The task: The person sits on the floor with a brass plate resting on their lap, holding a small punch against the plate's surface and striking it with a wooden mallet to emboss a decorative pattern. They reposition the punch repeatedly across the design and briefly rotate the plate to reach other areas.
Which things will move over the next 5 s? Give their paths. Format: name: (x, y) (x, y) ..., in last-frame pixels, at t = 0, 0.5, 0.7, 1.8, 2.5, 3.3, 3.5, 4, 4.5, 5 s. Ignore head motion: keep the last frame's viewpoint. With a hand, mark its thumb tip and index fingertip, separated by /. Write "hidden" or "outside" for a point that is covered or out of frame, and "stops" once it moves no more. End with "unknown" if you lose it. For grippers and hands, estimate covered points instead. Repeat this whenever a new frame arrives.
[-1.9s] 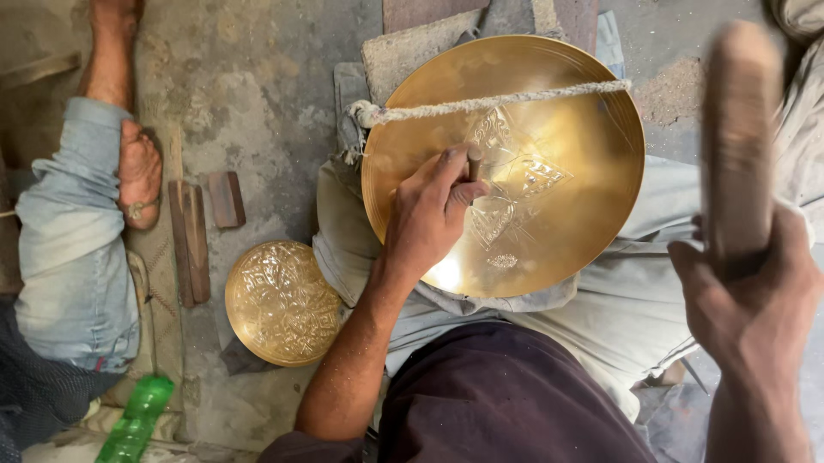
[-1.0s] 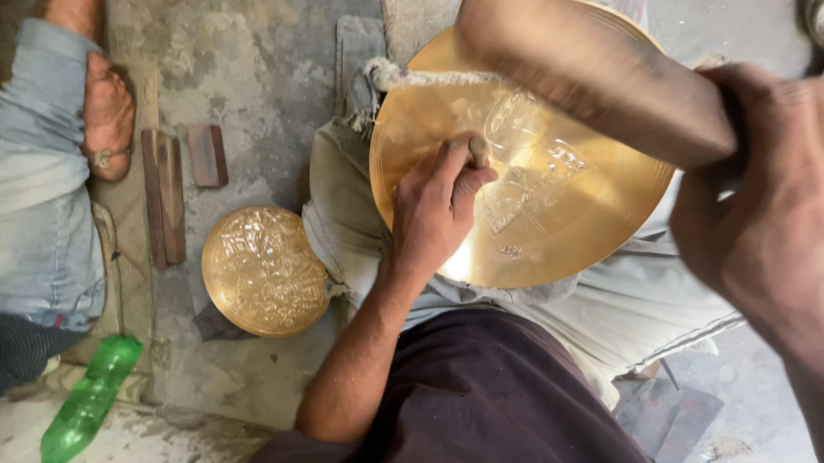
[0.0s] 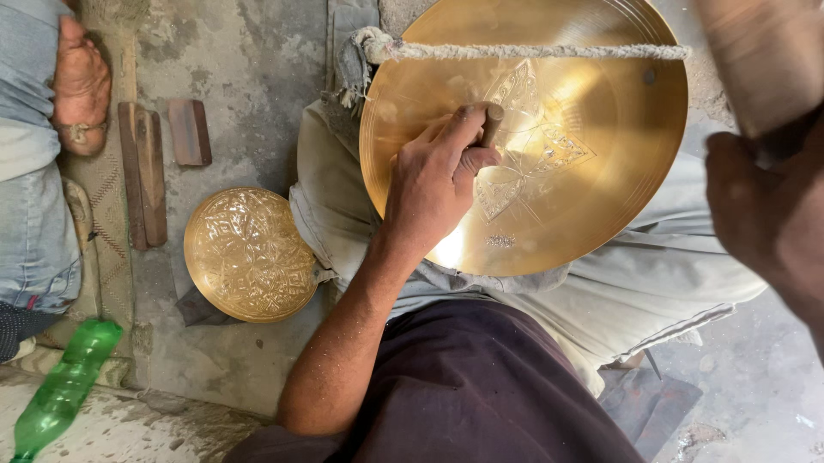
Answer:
wooden mallet stick: (779, 84) (738, 44) (663, 80) (650, 62) (617, 68) (611, 71) (622, 36) (699, 9) (683, 28) (612, 70)
small metal punch: (491, 125) (477, 123) (473, 126) (459, 135) (455, 140) (453, 154) (450, 151) (449, 154) (449, 162) (449, 168)
left hand: (498, 147)/(486, 112) (488, 144)/(477, 110) (485, 145)/(473, 114) (473, 148)/(458, 127) (470, 148)/(456, 135) (472, 156)/(455, 159) (468, 159)/(454, 154) (471, 163)/(456, 160) (469, 169)/(453, 171) (471, 175)/(455, 164)
right hand: (733, 119)/(733, 56) (747, 96)/(707, 42) (719, 91)/(677, 50) (702, 76)/(661, 21) (680, 69)/outside (681, 82)/(632, 41) (680, 75)/(633, 26) (690, 64)/(633, 18) (633, 67)/outside (637, 76)/(620, 36)

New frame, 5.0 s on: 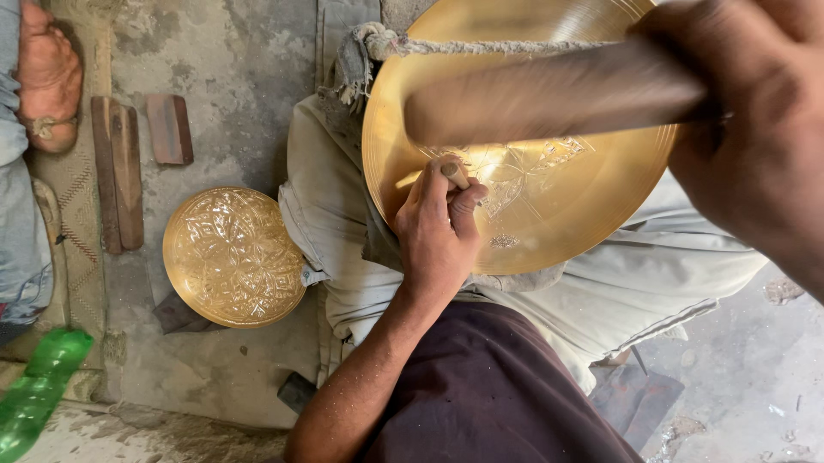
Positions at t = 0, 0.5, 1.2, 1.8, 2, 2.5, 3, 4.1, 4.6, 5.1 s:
wooden mallet stick: (631, 85) (618, 102) (647, 82) (642, 120) (632, 123) (687, 151) (713, 276) (718, 276) outside (732, 97)
small metal punch: (457, 177) (461, 181) (459, 187) (469, 199) (466, 192) (402, 212) (324, 226) (474, 181) (580, 123) (580, 121)
left hand: (479, 184)/(464, 174) (483, 183)/(468, 171) (485, 192)/(468, 181) (492, 199)/(480, 195) (489, 197)/(476, 192) (430, 208)/(414, 198) (351, 227)/(335, 218) (497, 217)/(484, 188) (582, 157)/(585, 116) (575, 153)/(583, 112)
right hand: (654, 91)/(643, 52) (692, 112)/(648, 55) (665, 95)/(672, 43) (676, 112)/(658, 86) (663, 118)/(655, 78) (719, 171)/(734, 124) (661, 276)/(665, 285) (649, 288)/(663, 280) (757, 243)/(793, 228) (708, 168)/(764, 105)

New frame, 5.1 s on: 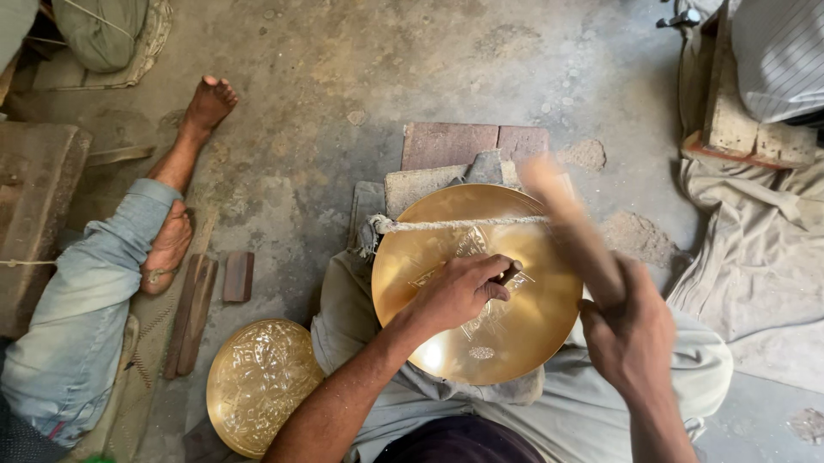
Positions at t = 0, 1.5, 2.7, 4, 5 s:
wooden mallet stick: (590, 257) (584, 289) (578, 287) (558, 302) (550, 235)
small metal punch: (510, 273) (504, 277) (500, 283) (486, 294) (431, 278)
left hand: (510, 293)/(512, 267) (500, 293)/(503, 275) (495, 299)/(498, 279) (488, 305)/(482, 291) (449, 283)/(437, 281)
right hand: (592, 301)/(609, 261) (600, 320)/(601, 283) (604, 310)/(605, 279) (593, 318)/(590, 284) (559, 277)/(579, 235)

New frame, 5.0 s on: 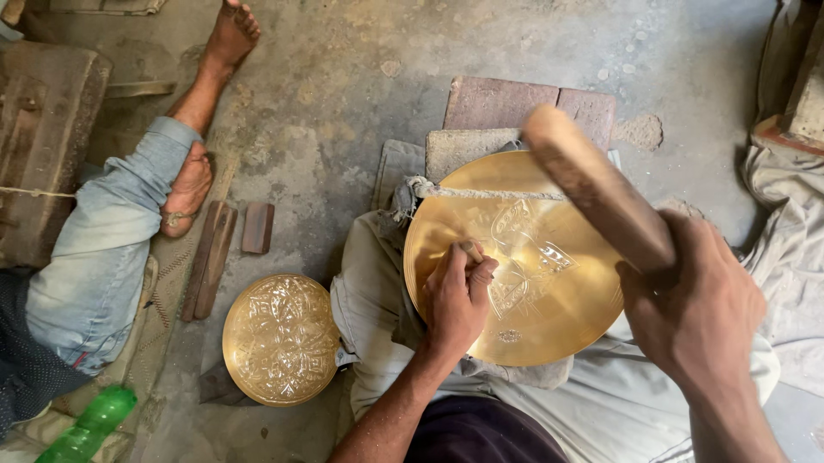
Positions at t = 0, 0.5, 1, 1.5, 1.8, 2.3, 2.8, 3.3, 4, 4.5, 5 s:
wooden mallet stick: (624, 219) (541, 220) (541, 197) (526, 207) (516, 202) (521, 230) (559, 234) (583, 240) (595, 259) (573, 268) (660, 396)
small metal punch: (472, 252) (468, 255) (467, 262) (468, 266) (469, 267) (470, 272) (473, 275) (476, 283) (476, 296) (483, 296) (376, 215)
left hand: (493, 260)/(479, 257) (490, 263)/(479, 267) (489, 265)/(481, 267) (489, 269)/(481, 272) (490, 272)/(480, 274) (493, 275)/(484, 277) (496, 278)/(486, 277) (500, 281)/(489, 280) (503, 285)/(492, 286) (506, 292)/(496, 288) (395, 222)/(390, 206)
right hand: (629, 267)/(662, 222) (608, 238)/(580, 204) (601, 219)/(582, 193) (582, 220)/(563, 182) (586, 231)/(562, 200) (578, 234)/(558, 207) (578, 229)/(562, 207) (587, 237)/(563, 214) (587, 255)/(571, 234) (607, 269)/(596, 245) (627, 405)/(660, 402)

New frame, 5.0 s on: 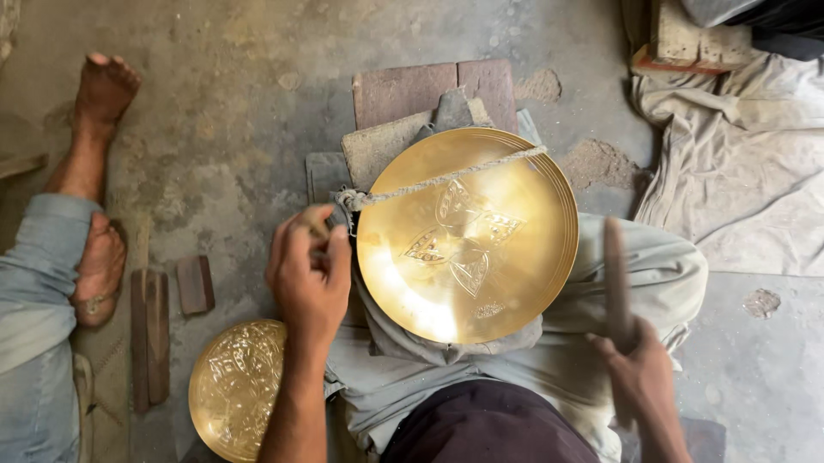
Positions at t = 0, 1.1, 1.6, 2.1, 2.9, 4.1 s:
wooden mallet stick: (619, 315) (550, 370) (550, 370) (576, 317) (547, 188) (591, 193)
small metal punch: (317, 229) (352, 189) (331, 213) (441, 237) (453, 237) (466, 245)
large brass plate: (467, 235) (450, 241) stops
left hand: (338, 231)/(328, 217) (354, 208)/(349, 185) (344, 233)/(342, 208) (459, 249)/(449, 242) (472, 244)/(460, 243) (479, 249)/(468, 251)
right hand: (596, 333)/(620, 321) (473, 103)/(482, 140) (610, 160)/(611, 160) (565, 298)/(572, 302) (578, 190)/(566, 161) (599, 202)/(579, 173)

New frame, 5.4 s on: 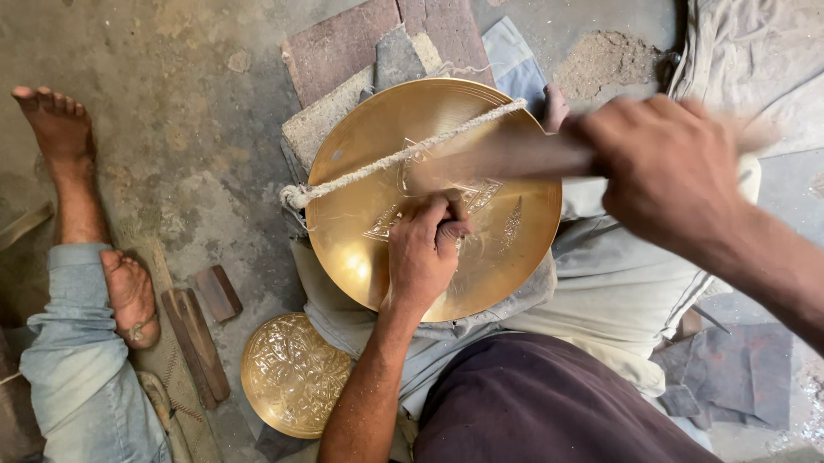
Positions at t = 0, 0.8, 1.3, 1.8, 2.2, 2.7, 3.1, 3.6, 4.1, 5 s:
wooden mallet stick: (586, 152) (589, 171) (581, 160) (634, 117) (623, 184) (625, 198) (649, 154) (626, 189) (633, 234) (609, 125)
small metal punch: (458, 207) (464, 215) (464, 213) (465, 218) (466, 222) (466, 232) (469, 230) (469, 234) (456, 231) (404, 198)
left hand: (469, 216)/(456, 215) (470, 224)/(465, 214) (470, 227)/(462, 215) (475, 231)/(458, 226) (468, 234)/(461, 227) (470, 241)/(464, 234) (474, 244)/(461, 236) (470, 248)/(463, 234) (463, 242)/(459, 234) (422, 210)/(401, 191)
right hand: (608, 153)/(594, 111) (617, 172)/(598, 131) (595, 180)/(611, 145) (612, 188)/(623, 143) (632, 188)/(622, 158) (641, 206)/(617, 172) (648, 188)/(651, 151) (633, 204)/(632, 175) (653, 244)/(634, 209) (609, 197)/(651, 132)

